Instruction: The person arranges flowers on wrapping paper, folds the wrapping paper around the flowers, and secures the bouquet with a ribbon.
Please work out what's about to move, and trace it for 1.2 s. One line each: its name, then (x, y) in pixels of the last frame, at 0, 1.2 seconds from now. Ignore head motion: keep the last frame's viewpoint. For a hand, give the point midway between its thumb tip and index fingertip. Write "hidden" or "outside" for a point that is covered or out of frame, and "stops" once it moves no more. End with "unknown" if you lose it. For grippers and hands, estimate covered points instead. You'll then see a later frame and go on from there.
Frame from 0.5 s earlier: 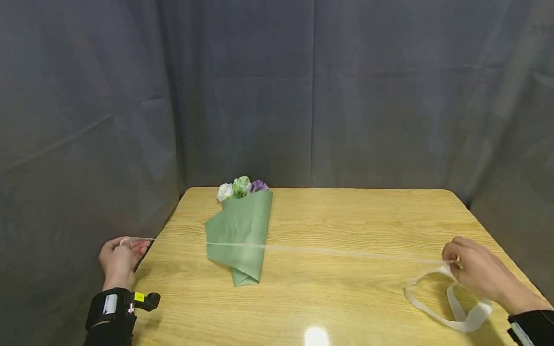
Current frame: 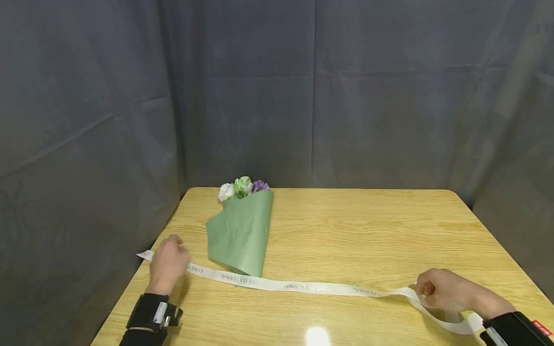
left hand: (193, 243) (338, 275)
right hand: (411, 290) (372, 278)

